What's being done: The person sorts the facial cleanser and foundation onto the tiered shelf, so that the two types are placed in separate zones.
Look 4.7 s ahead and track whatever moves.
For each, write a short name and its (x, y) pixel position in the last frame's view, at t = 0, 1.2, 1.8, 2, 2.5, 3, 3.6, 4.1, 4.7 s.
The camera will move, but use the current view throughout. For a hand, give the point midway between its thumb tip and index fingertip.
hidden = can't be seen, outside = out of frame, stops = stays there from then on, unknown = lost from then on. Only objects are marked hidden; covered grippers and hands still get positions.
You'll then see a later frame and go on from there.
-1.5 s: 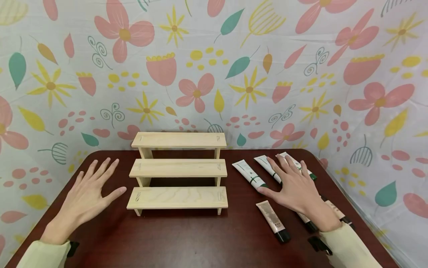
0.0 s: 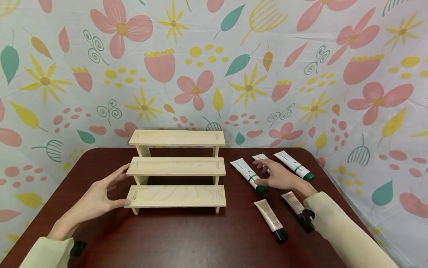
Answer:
white cleanser tube with green cap: (248, 174) (248, 174) (247, 174) (247, 174) (246, 174) (246, 174) (246, 170) (245, 166) (247, 164)

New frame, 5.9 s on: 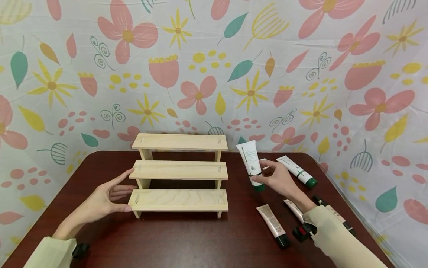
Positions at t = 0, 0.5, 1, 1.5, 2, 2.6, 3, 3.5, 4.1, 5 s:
white cleanser tube with green cap: (251, 164) (252, 159) (247, 143) (230, 132) (209, 124) (190, 122) (179, 119) (169, 117) (158, 118) (154, 117)
right hand: (260, 171) (260, 165) (254, 149) (235, 140) (215, 133) (195, 129) (184, 125) (174, 123) (164, 125) (161, 123)

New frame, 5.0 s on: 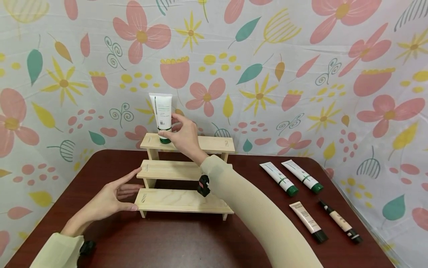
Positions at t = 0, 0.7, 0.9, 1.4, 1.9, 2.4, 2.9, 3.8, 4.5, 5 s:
right hand: (170, 123) (172, 123) (172, 123) (175, 123) (192, 129) (222, 138) (257, 150) (289, 165) (294, 173) (292, 175)

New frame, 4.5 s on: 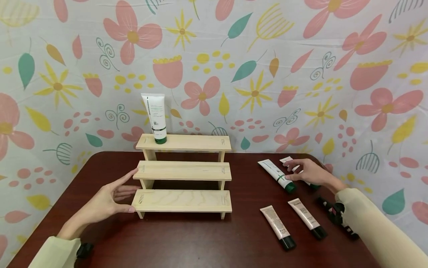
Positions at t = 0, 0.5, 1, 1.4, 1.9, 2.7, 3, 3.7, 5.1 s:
white cleanser tube with green cap: (276, 174) (276, 174) (274, 172) (273, 172) (272, 173) (271, 173) (271, 173) (270, 172) (268, 170)
right hand: (292, 170) (291, 172) (288, 174) (288, 174) (286, 175) (286, 177) (285, 176) (284, 175) (276, 174)

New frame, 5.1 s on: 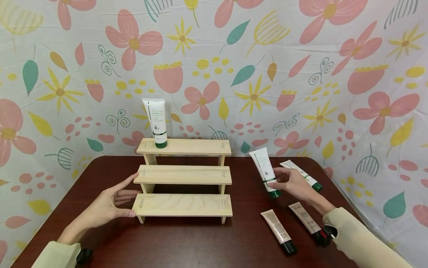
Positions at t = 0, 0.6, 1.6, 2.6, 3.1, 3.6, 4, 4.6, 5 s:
white cleanser tube with green cap: (265, 171) (261, 166) (254, 146) (218, 124) (200, 122) (188, 121) stops
right hand: (276, 177) (270, 172) (263, 154) (224, 134) (206, 130) (196, 129) stops

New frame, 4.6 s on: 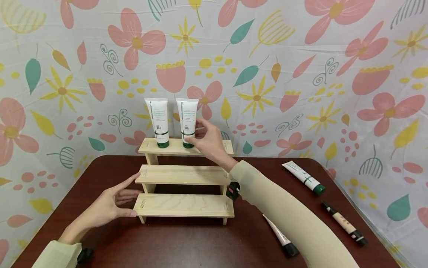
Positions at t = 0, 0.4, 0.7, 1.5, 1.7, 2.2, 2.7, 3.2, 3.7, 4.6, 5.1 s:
right hand: (194, 130) (195, 130) (195, 129) (194, 130) (195, 129) (209, 136) (242, 142) (277, 153) (297, 166) (324, 176) (317, 173)

